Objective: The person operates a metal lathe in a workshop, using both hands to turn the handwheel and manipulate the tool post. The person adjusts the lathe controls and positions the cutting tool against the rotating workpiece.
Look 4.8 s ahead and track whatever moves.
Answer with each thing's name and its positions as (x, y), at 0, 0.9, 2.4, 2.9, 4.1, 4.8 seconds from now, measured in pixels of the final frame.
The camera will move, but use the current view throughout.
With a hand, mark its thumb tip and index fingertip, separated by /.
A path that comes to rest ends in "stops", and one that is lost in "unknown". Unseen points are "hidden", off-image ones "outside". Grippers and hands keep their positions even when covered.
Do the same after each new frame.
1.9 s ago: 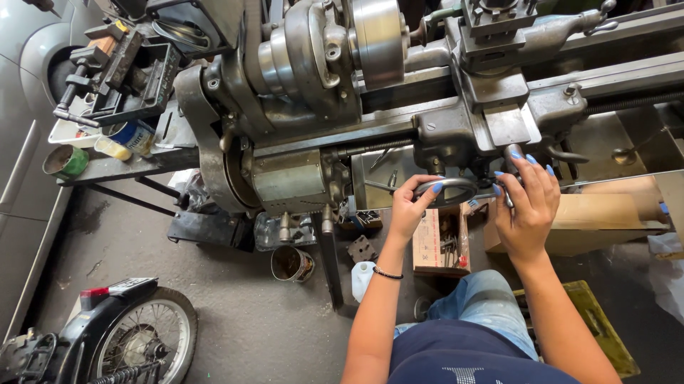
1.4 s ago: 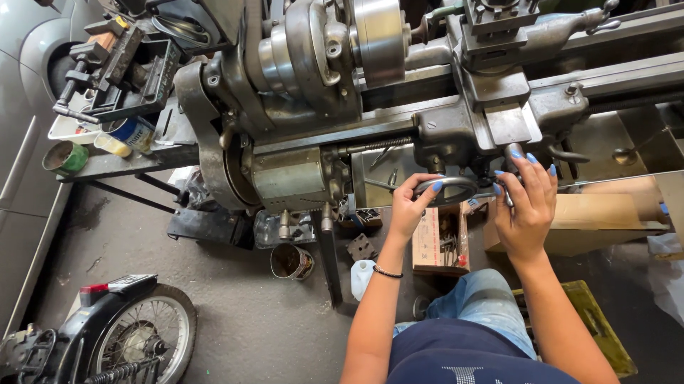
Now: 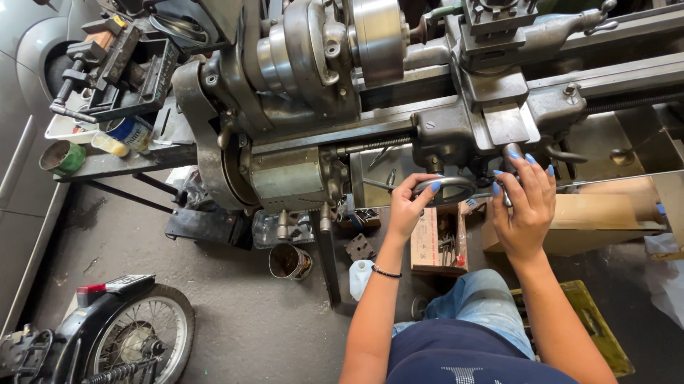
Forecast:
right hand: (500, 186)/(498, 176) (500, 185)/(499, 176) (500, 187)/(498, 176) (501, 186)/(499, 175) (501, 184)/(499, 173) (524, 178)/(526, 165)

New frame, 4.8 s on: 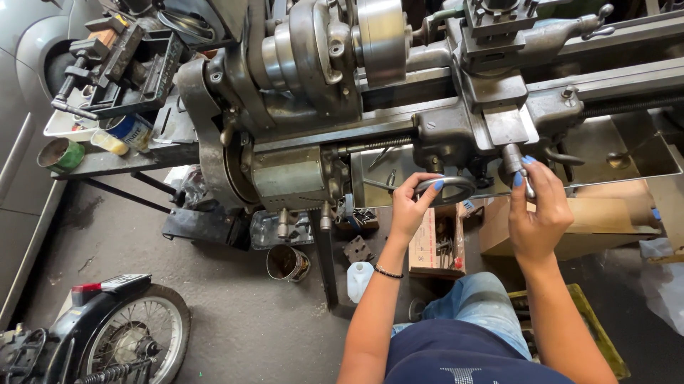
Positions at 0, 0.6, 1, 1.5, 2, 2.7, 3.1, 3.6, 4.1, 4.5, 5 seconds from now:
right hand: (524, 178)/(526, 165) (543, 185)/(547, 186) (543, 185)/(546, 185) (553, 186)/(546, 197) (508, 191)/(508, 196) (504, 193)/(506, 203) stops

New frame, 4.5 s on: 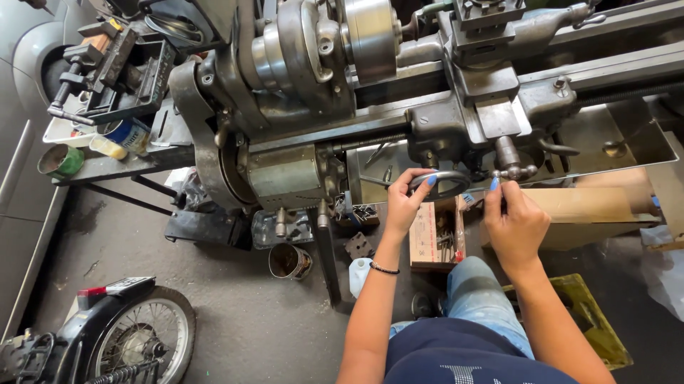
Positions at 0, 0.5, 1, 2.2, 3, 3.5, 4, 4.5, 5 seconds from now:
right hand: (497, 187)/(500, 202) (495, 186)/(499, 199) (513, 173)/(518, 187) (530, 176)/(532, 187) (533, 178)/(534, 192) (533, 178)/(535, 194) stops

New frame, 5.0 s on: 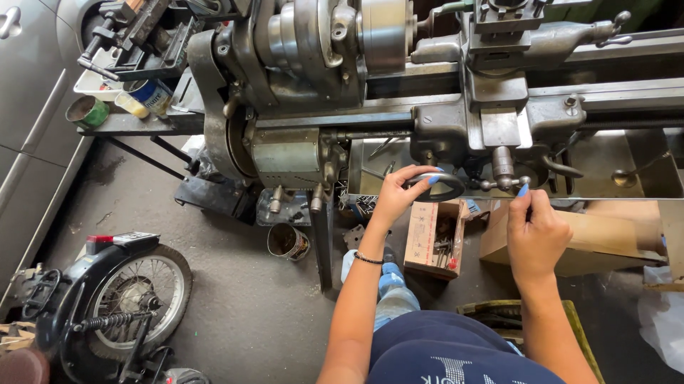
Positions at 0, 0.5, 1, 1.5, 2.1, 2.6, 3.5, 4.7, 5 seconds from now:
left hand: (434, 178)/(439, 172) (435, 179)/(439, 172) (435, 179)/(439, 172) (435, 179)/(441, 172) (437, 179)/(442, 174) (440, 179)/(444, 175) (439, 179)/(444, 174) (440, 178)/(445, 174) (450, 180)/(452, 176)

